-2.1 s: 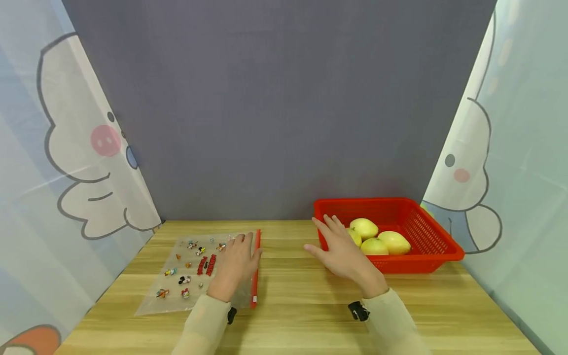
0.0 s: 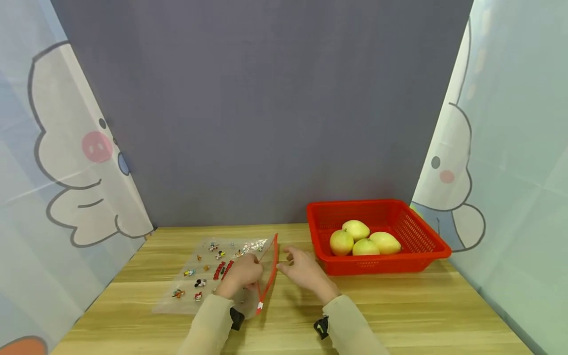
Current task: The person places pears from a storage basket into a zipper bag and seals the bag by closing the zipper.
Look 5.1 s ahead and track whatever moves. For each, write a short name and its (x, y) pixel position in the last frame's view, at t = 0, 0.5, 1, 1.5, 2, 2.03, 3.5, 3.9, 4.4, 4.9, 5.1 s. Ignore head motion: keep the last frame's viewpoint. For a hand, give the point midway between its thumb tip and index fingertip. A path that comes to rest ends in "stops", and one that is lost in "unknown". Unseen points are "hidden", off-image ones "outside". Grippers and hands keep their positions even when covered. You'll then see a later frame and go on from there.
clear zipper bag with cartoon print and red zip: (217, 274) (229, 271) (237, 268) (242, 265) (247, 258) (247, 258) (262, 258) (268, 259) (273, 261) (278, 262) (278, 261)
left hand: (258, 271) (267, 265) (270, 259) (273, 252) (267, 237) (266, 237) (227, 233) (238, 235) (242, 242) (255, 242) (258, 238)
right hand: (277, 263) (281, 263) (282, 267) (286, 266) (289, 263) (289, 262) (308, 242) (314, 240) (321, 238) (318, 233) (316, 231)

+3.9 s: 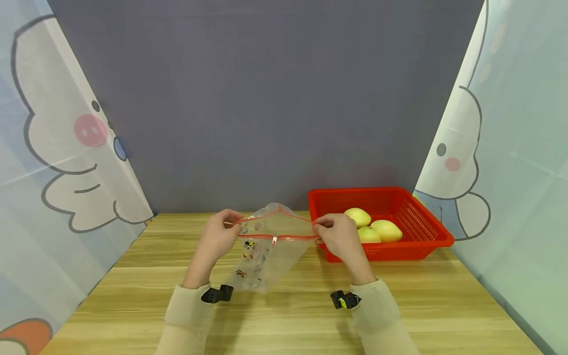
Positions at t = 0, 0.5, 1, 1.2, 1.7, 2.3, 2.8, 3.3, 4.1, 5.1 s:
left hand: (237, 224) (242, 231) (255, 231) (258, 227) stops
right hand: (315, 229) (322, 227) (319, 222) (317, 220) (317, 220) (311, 220) (318, 215) (331, 214) (351, 228) unknown

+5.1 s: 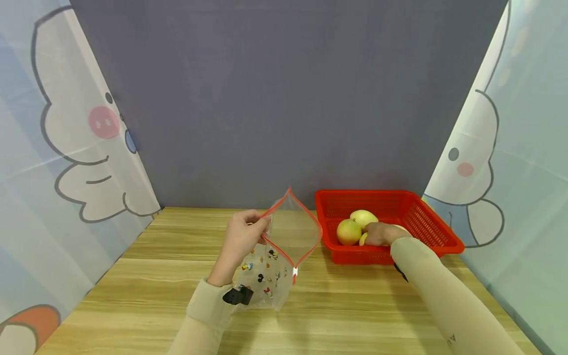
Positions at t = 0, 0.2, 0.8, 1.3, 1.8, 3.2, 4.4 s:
yellow pear: (370, 239) (369, 239) (372, 234) (372, 228) (371, 223) (346, 217) (318, 221)

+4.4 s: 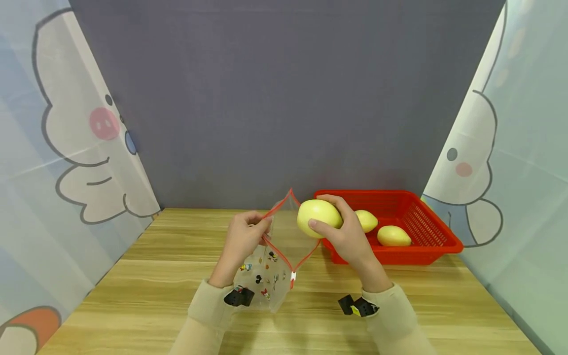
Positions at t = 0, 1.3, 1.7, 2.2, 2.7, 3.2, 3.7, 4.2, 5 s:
yellow pear: (319, 218) (308, 225) (305, 228) (268, 257) stops
right hand: (314, 212) (300, 223) (295, 227) (297, 227) (298, 228) (297, 231) (304, 223) (315, 218) (339, 214)

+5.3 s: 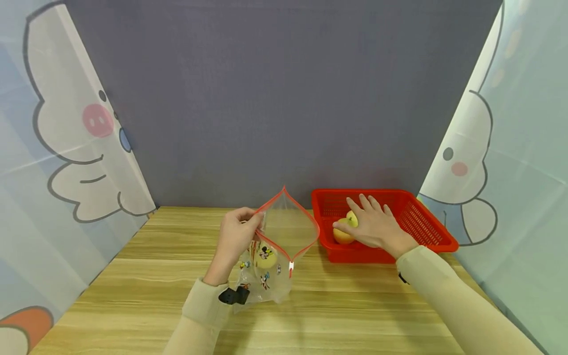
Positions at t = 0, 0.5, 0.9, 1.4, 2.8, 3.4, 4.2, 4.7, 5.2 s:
yellow pear: (392, 236) (392, 236) (392, 236) (392, 236) (384, 235) (383, 230) (379, 223) (377, 221) (371, 219)
right hand: (343, 213) (356, 211) (366, 213) (372, 220) (382, 240) (378, 229) (374, 221) (373, 218) (366, 215)

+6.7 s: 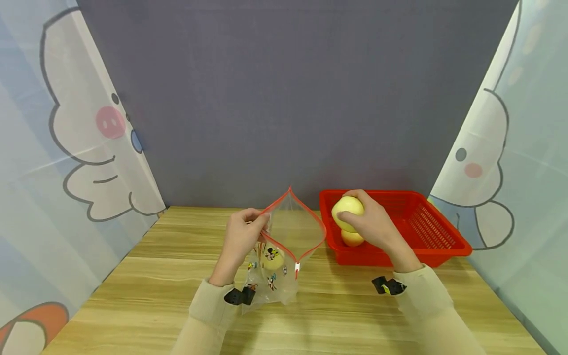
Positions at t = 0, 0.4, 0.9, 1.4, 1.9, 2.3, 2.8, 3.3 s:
yellow pear: (348, 213) (341, 212) (328, 214) (320, 217) (313, 221) (272, 280) stops
right hand: (344, 208) (336, 204) (322, 207) (314, 213) (302, 219) (303, 221) (309, 216) (320, 209)

